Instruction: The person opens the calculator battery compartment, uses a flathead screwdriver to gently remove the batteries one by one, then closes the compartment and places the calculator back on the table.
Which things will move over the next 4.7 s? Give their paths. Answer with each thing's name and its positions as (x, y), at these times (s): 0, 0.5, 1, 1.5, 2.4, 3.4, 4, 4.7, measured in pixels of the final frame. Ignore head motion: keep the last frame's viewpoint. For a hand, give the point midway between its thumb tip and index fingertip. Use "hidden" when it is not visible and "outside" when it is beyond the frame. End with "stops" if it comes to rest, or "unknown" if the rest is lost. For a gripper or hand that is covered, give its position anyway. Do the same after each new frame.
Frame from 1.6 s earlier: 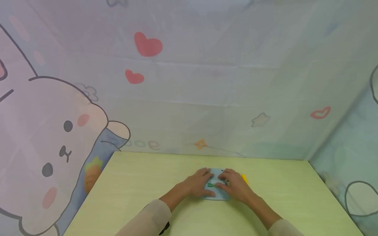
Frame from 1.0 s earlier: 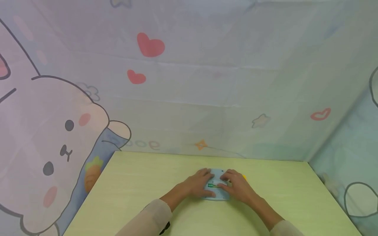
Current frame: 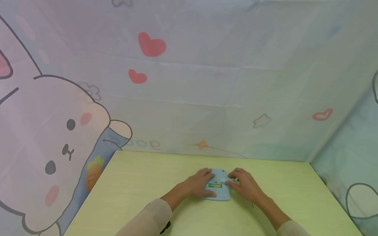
light blue battery cover: (227, 180) (231, 181) (233, 180) (234, 181) (235, 185) stops
right hand: (223, 177) (227, 176) (229, 177) (230, 177) (231, 181) (231, 182) stops

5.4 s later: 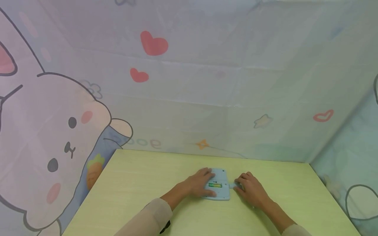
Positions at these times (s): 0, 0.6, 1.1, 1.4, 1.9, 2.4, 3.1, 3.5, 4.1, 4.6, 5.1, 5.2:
yellow-handled screwdriver: (246, 182) (246, 182) (246, 182) (246, 182) (246, 182) (246, 182) (247, 183) (248, 183) (246, 180) (243, 177) (238, 171) (237, 170)
right hand: (231, 181) (230, 178) (233, 176) (235, 175) (237, 175) (240, 176) (241, 179) (241, 179) (240, 177) (237, 173) (233, 167) (231, 165)

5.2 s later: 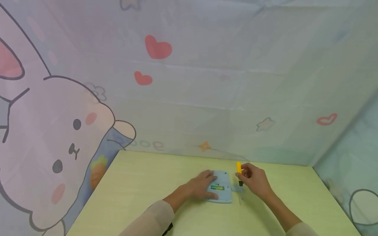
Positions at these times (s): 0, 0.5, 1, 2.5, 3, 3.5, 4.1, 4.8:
yellow-handled screwdriver: (240, 172) (236, 170) (235, 170) (232, 168) (231, 172) (231, 173) stops
right hand: (233, 168) (230, 166) (229, 166) (226, 165) (224, 168) (225, 170) (223, 172) (222, 175)

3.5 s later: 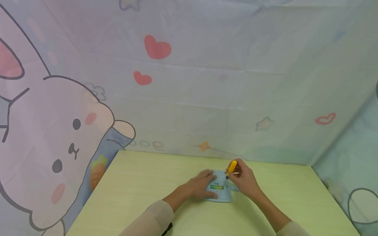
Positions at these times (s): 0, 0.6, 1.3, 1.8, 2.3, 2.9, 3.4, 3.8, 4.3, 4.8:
yellow-handled screwdriver: (231, 170) (229, 172) (230, 172) (233, 173) (234, 173) (237, 174) (240, 174) (234, 174) stops
right hand: (225, 167) (222, 169) (222, 172) (224, 174) (225, 174) (227, 173) (229, 173) (225, 174) stops

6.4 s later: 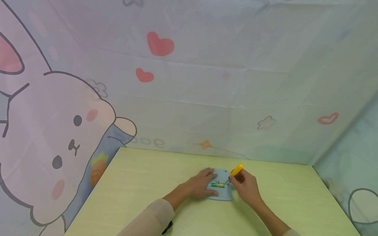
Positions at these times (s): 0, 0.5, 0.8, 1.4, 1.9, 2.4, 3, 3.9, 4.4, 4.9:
yellow-handled screwdriver: (236, 172) (233, 172) (234, 172) (234, 172) (236, 171) (238, 170) (245, 168) (252, 166) stops
right hand: (226, 172) (225, 173) (225, 173) (225, 172) (228, 170) (231, 168) (239, 165) (246, 165) stops

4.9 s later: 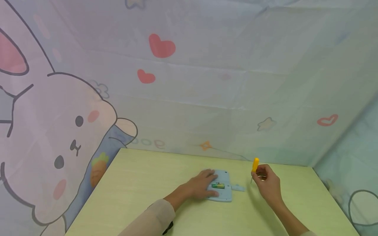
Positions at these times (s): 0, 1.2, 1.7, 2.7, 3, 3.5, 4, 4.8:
yellow-handled screwdriver: (255, 168) (255, 170) (253, 175) (251, 181) stops
right hand: (248, 168) (249, 171) (248, 176) (247, 182) stops

